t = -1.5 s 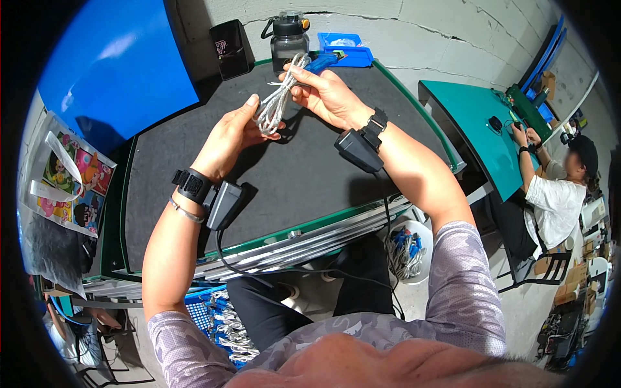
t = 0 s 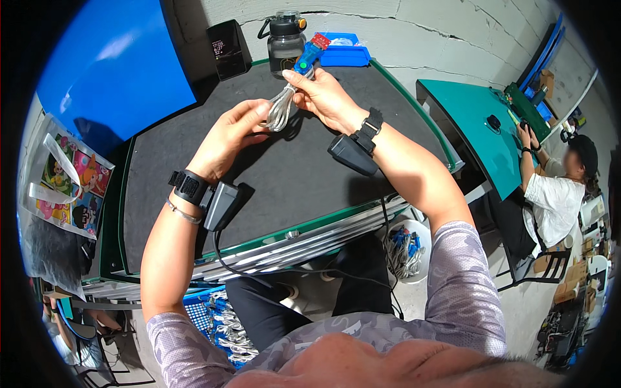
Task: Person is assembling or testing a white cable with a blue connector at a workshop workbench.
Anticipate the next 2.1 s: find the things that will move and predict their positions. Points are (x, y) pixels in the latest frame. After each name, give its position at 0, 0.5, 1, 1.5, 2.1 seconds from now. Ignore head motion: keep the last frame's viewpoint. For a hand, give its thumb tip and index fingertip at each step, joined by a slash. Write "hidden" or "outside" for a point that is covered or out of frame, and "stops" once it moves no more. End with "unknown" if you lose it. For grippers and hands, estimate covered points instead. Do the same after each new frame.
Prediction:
bundled white cable with blue connector: (292, 88) (285, 93) (267, 81) (259, 80) (145, 115)
left hand: (261, 102)/(272, 106) (268, 112)/(277, 117) (265, 109)/(264, 110) (257, 104)/(253, 106) (144, 142)/(146, 139)
right hand: (288, 72)/(293, 78) (280, 81)/(286, 77) (285, 80)/(277, 76) (302, 57)/(281, 64) (296, 74)/(287, 86)

